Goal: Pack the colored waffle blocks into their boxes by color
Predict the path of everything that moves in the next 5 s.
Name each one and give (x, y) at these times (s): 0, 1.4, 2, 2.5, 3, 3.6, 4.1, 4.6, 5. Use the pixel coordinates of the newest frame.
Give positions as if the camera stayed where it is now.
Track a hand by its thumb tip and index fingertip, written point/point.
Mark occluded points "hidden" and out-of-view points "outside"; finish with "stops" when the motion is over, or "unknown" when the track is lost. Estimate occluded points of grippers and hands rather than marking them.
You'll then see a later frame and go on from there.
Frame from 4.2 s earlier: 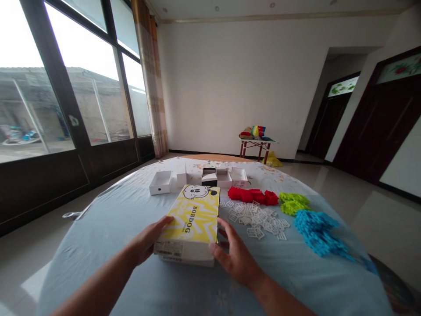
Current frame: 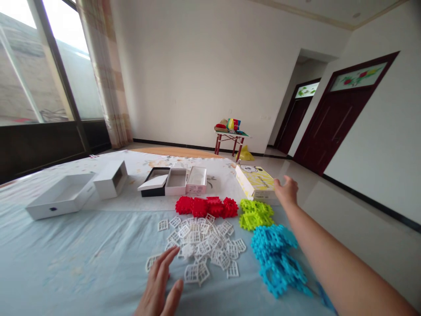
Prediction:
black box with white interior: (155, 182) (155, 182) (135, 197) (86, 266) (92, 287) (110, 293) outside (94, 313) (94, 313)
flat white box insert: (154, 182) (155, 183) (123, 194) (98, 245) (97, 308) outside (66, 258) outside outside
right hand: (275, 180)/(282, 178) (197, 253)/(194, 242) (198, 251)/(194, 243) (197, 253)/(192, 243) outside/(96, 315) outside (72, 299)/(78, 260) outside (184, 257)/(181, 244)

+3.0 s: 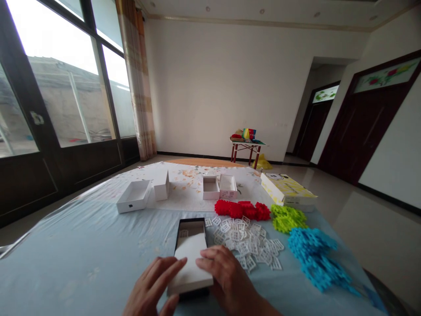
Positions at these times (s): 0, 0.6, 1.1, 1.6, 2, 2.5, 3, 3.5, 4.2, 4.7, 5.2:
black box with white interior: (191, 246) (191, 259) (192, 269) (192, 264) (192, 264) (195, 267) (195, 268) (194, 286) stops
flat white box insert: (191, 263) (195, 277) (184, 221) (115, 275) (103, 270) stops
handful of white waffle blocks: hidden hidden hidden hidden hidden hidden hidden (252, 237) (209, 261) (195, 277) (195, 277)
left hand: (178, 287)/(185, 260) (176, 256)/(178, 243) (179, 262)/(182, 249) unknown
right hand: (208, 279)/(196, 264) (215, 288)/(200, 278) (196, 242)/(192, 223) (134, 279)/(130, 259) (238, 240)/(233, 231) (241, 248)/(247, 227) (246, 246)/(243, 233) (252, 242)/(246, 231) (201, 274)/(201, 243) (251, 244)/(249, 231) (243, 257)/(241, 242)

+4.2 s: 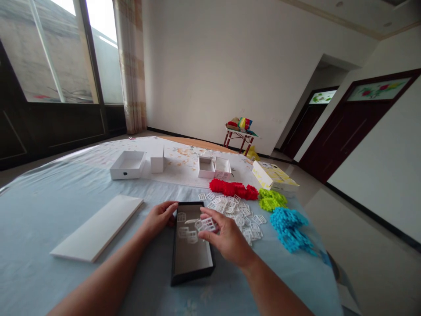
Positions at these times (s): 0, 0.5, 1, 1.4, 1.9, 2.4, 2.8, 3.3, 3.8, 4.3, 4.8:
handful of white waffle blocks: (203, 226) (189, 238) (189, 238) (189, 238) (189, 238) hidden hidden hidden hidden hidden hidden
handful of white waffle blocks: hidden hidden hidden (237, 219) (249, 209) (197, 235) (190, 244) hidden hidden hidden hidden
right hand: (201, 233)/(201, 209) (242, 216)/(241, 206) (232, 226)/(231, 214) (235, 223)/(232, 211) (245, 211)/(245, 199) (200, 244)/(205, 208) (223, 216)/(218, 208) (212, 226)/(208, 218) (227, 225)/(227, 210) (228, 228)/(225, 215) (229, 230)/(223, 220)

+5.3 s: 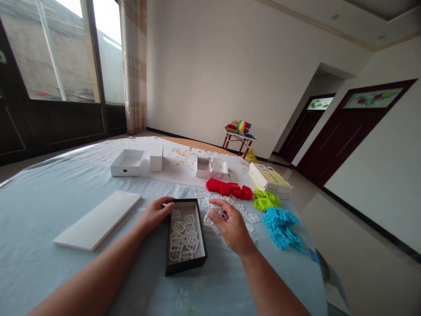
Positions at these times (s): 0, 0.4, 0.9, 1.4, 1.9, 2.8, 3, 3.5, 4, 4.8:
handful of white waffle blocks: (216, 212) (185, 233) hidden hidden hidden hidden hidden hidden hidden hidden
handful of white waffle blocks: hidden hidden hidden (241, 231) (239, 233) (242, 221) (232, 215) (186, 235) hidden hidden
right hand: (211, 213)/(210, 201) (211, 216)/(207, 205) (246, 231)/(246, 216) (238, 240)/(236, 220) (235, 244)/(234, 222) (237, 220)/(235, 215) (229, 214)/(228, 209) (210, 212)/(208, 201) (236, 243)/(236, 231) (244, 247)/(244, 240)

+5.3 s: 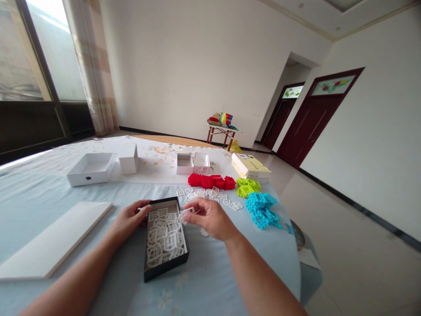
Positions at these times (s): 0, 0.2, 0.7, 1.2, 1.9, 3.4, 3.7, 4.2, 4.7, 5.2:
small bunch of white waffle blocks: (186, 213) (171, 225) hidden hidden hidden hidden hidden hidden hidden hidden
handful of white waffle blocks: hidden hidden hidden hidden hidden (209, 221) (208, 221) (209, 220) (214, 207) (180, 211)
right hand: (185, 220)/(185, 210) (196, 210)/(193, 202) (219, 196)/(223, 191) (208, 201)/(212, 193) (208, 211)/(207, 207) (212, 225)/(217, 210) (204, 230)/(208, 213) (206, 230)/(209, 217) (212, 213)/(212, 201) (175, 220)/(181, 196)

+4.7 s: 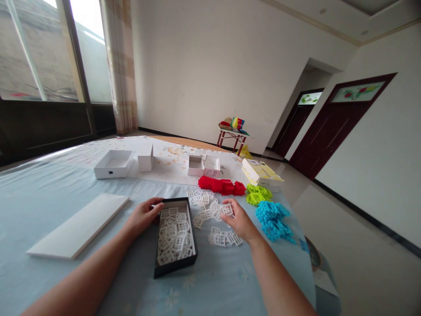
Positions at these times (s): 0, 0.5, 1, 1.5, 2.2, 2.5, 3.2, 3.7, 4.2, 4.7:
handful of white waffle blocks: (223, 211) (190, 211) (177, 231) hidden hidden hidden hidden hidden hidden hidden
handful of white waffle blocks: hidden hidden (224, 239) (230, 236) (232, 223) (218, 227) (213, 229) stops
right hand: (222, 217)/(222, 205) (187, 219)/(193, 196) (219, 215)/(219, 209) (233, 248)/(230, 233) (228, 229)/(231, 224) (215, 233)/(218, 228) (206, 242)/(210, 221) (207, 241)/(211, 227) (208, 237)/(206, 222) (204, 234)/(202, 222)

